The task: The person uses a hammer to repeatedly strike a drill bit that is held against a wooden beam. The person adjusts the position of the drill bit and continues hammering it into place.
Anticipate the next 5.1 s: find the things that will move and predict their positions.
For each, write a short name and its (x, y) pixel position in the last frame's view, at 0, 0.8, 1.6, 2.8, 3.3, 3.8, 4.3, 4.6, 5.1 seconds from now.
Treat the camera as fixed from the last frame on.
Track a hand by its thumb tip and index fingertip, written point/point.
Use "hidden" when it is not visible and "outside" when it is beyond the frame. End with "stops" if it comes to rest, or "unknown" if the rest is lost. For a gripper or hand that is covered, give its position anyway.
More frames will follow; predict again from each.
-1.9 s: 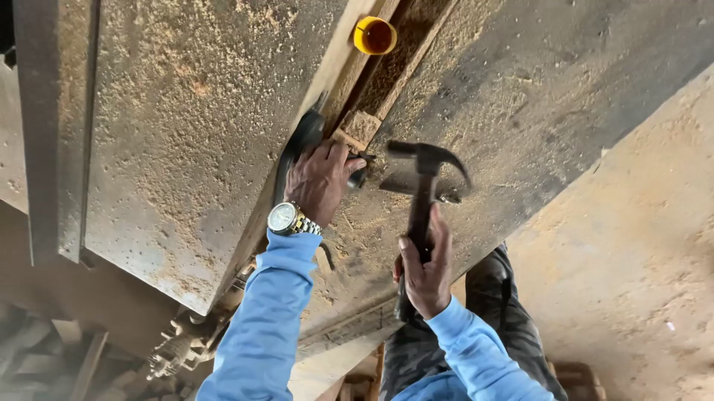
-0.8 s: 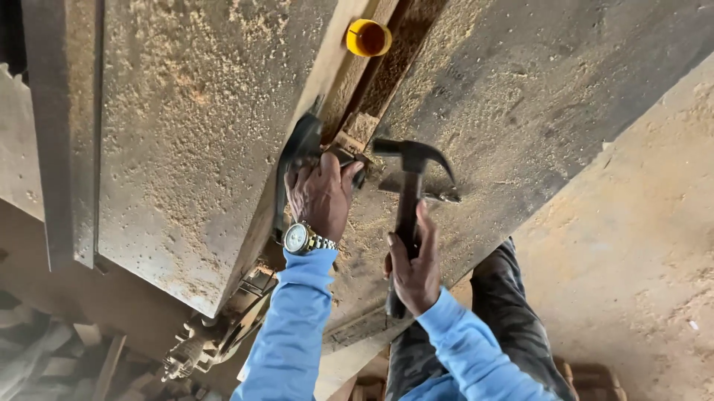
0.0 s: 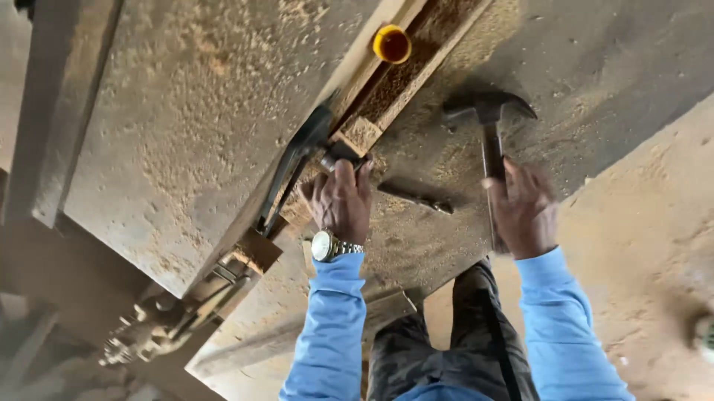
claw hammer: (492, 154) (503, 167) stops
metal drill bit: (415, 197) (415, 197) (415, 197) (415, 197) (415, 197) (415, 197) (394, 205) (393, 205) (387, 202)
T-shaped chuck key: (363, 160) (235, 234) (269, 211) (246, 236) (475, 175) (566, 225) stops
black drill chuck: (340, 156) (340, 180) (330, 187) (355, 192) (345, 198) (349, 192) (353, 177) stops
left hand: (373, 164)/(354, 177) (308, 181)/(328, 180) (312, 184)/(333, 180) (316, 196)/(339, 177) (343, 182)/(347, 179) (346, 181)/(336, 162) (349, 158)/(349, 146) (351, 153)/(355, 149) (344, 157)/(352, 155)
right hand: (486, 178)/(504, 160) (356, 164)/(363, 175) (377, 160)/(386, 171) (375, 188)/(372, 163) (560, 128)/(560, 118) (549, 183)/(568, 169) (403, 218)/(407, 216) stops

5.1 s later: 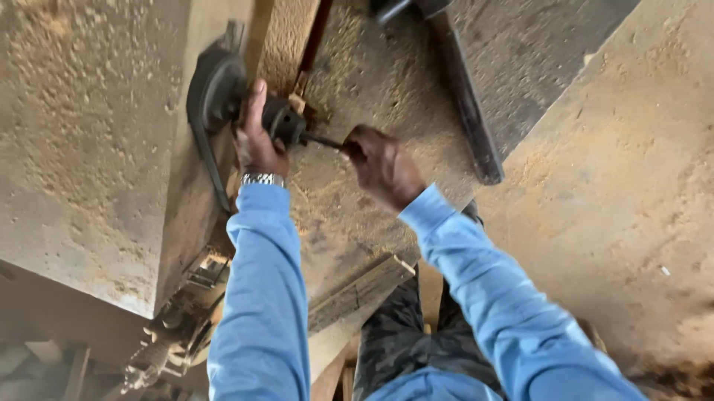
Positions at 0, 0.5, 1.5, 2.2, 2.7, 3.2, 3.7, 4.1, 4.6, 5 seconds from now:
metal drill bit: (337, 145) (316, 139) (400, 150) stops
T-shaped chuck key: outside outside outside outside (241, 278) (229, 215) (230, 203) (240, 200) (257, 179) (242, 201)
black drill chuck: (283, 121) (271, 107) (328, 104) (298, 127) (298, 127) (298, 127) (304, 128) (306, 134) (297, 135) (291, 147)
left hand: (255, 91)/(271, 90) (248, 66)/(248, 69) (323, 128)/(305, 90) (236, 167)/(246, 153) (351, 249)/(328, 231) (260, 221)/(257, 216) (235, 179)/(257, 172) (238, 181)/(267, 171) (236, 182)/(265, 170) (235, 190)/(262, 179)
right hand: (347, 151)/(347, 148) (331, 148)/(332, 148) (456, 147)/(446, 132) outside (326, 208)/(317, 191) (267, 157)/(275, 150) (269, 154)/(274, 157) (272, 152)/(281, 146) (287, 135)/(296, 134) (278, 155)/(296, 166)

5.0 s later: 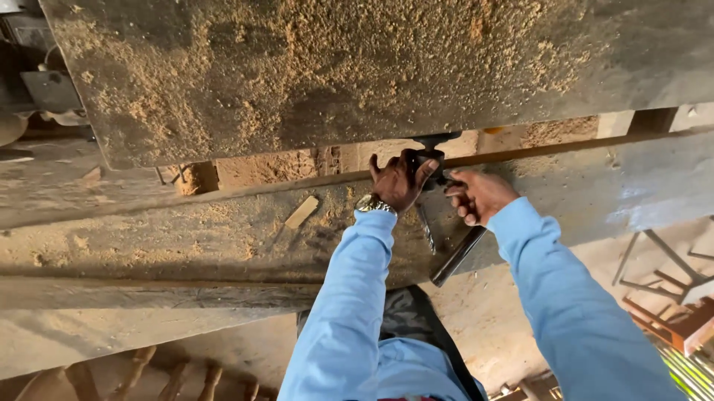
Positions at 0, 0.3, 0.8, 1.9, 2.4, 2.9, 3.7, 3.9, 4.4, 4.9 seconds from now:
claw hammer: (470, 239) (470, 239) (470, 239) (470, 239) (470, 239) (470, 239) (470, 239) (470, 239) (442, 237) (492, 235)
T-shaped chuck key: (446, 182) (442, 178) hidden hidden hidden (436, 175) (485, 184) (492, 187) (488, 189) (508, 191)
black drill chuck: (427, 168) (419, 162) (417, 165) (434, 169) (420, 173) (415, 175) (408, 166) stops
left hand: (434, 164)/(413, 165) (425, 162)/(407, 145) (425, 161)/(400, 154) (443, 159)/(418, 155) (432, 163)/(415, 164) (425, 171)/(403, 164) (466, 220)/(437, 215) (462, 206)/(443, 212) (443, 200)/(424, 209) (458, 203)/(441, 209)
right hand: (455, 178)/(452, 194) (442, 172)/(444, 180) (439, 168)/(433, 173) (451, 177)/(454, 185) (439, 179)/(440, 179) (435, 188)/(439, 181) (431, 189)/(431, 182) (427, 191)/(431, 182) (452, 243)/(461, 244) (511, 237)/(517, 226)

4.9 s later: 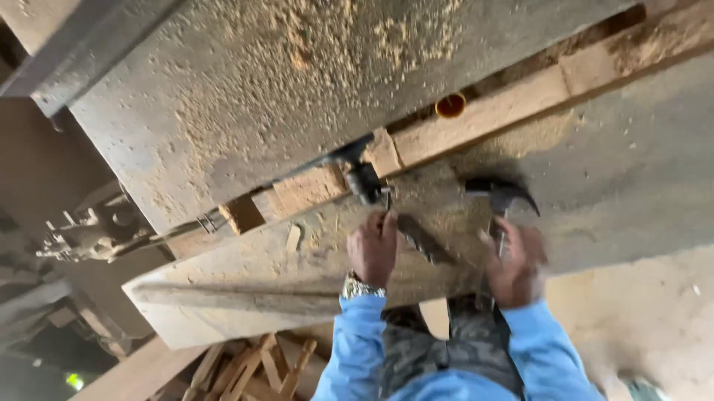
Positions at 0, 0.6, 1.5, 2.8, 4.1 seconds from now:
claw hammer: (499, 226) (473, 223) (473, 223) (479, 252) (419, 225)
T-shaped chuck key: (387, 197) (367, 194) (370, 189) (364, 189) (362, 201)
black drill chuck: (364, 183) (364, 183) (343, 186) (343, 197) (343, 197)
left hand: (393, 212)/(388, 220) (373, 208)/(371, 216) (373, 216)/(360, 199) (357, 203)/(370, 205) (359, 209)/(374, 214)
right hand: (489, 231)/(505, 213) (374, 186)/(376, 187) (376, 193)/(374, 190) (467, 273)/(481, 240) (411, 236)/(421, 204)

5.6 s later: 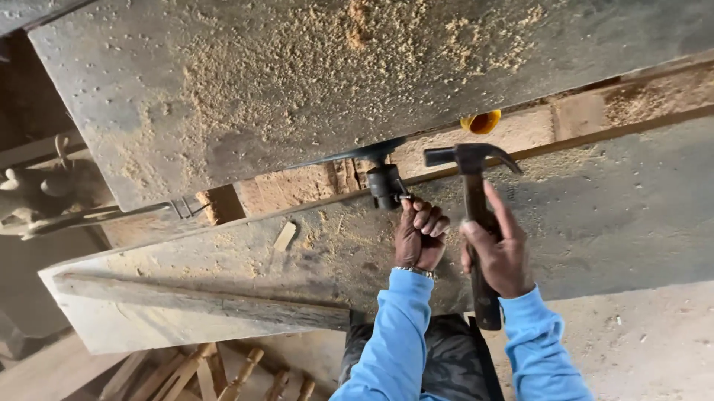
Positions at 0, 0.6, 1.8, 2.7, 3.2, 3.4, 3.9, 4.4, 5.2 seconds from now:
claw hammer: (476, 212) (466, 220) (457, 252) (449, 269) (439, 253) (460, 266) (453, 251) (440, 237) (508, 224)
T-shaped chuck key: (405, 194) (406, 193) (433, 191) (432, 193) (438, 197) (437, 196) (438, 193) (433, 189) (427, 185)
black drill chuck: (385, 186) (385, 186) (403, 183) (396, 189) (398, 190) (395, 188) (396, 173) (387, 161) (390, 165)
left hand: (402, 201)/(414, 205) (399, 196)/(415, 202) (425, 181)/(417, 177) (425, 191)/(414, 175) (432, 195)/(415, 176) (432, 195)/(417, 173) (433, 198)/(409, 187) (435, 190)/(411, 193) (431, 198)/(415, 209)
right hand: (469, 221)/(485, 180) (460, 230)/(474, 191) (453, 262)/(480, 238) (444, 277)/(474, 267) (433, 259)/(457, 249) (455, 272)/(482, 266) (450, 262)/(482, 251) (431, 247)/(458, 233) (506, 219)/(519, 207)

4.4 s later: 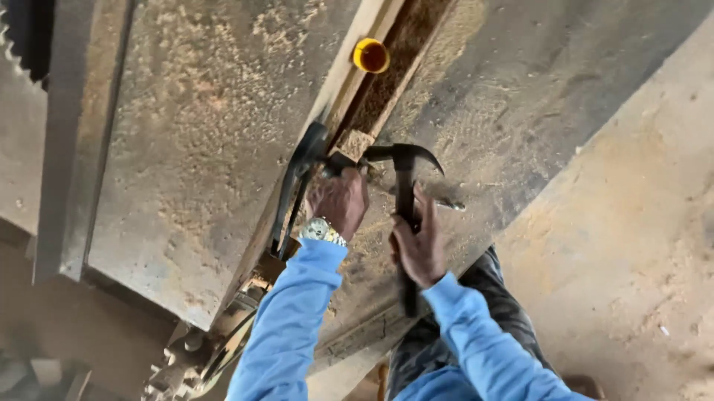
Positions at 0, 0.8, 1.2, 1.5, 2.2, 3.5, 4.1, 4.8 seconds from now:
claw hammer: (405, 200) (458, 141) (438, 159) stops
T-shaped chuck key: (364, 169) (359, 170) (354, 153) (363, 150) (358, 164) (344, 181) (365, 169) hidden
black drill chuck: (341, 166) (351, 165) (351, 165) (359, 163) (359, 174) (358, 176) (362, 171) (366, 164)
left hand: (363, 170)/(351, 187) (369, 178)/(365, 195) (304, 203)/(300, 209) (308, 177)/(318, 173) (312, 189)/(292, 191) (304, 187)/(314, 180) (306, 185)/(319, 179) (308, 184)/(319, 177)
right hand: (394, 218)/(408, 189) (440, 144)/(448, 122) (344, 160)/(361, 154) (381, 173)/(392, 171) (349, 160)/(372, 169) (346, 175)/(360, 192) (361, 162)/(367, 174) (371, 154)/(385, 162)

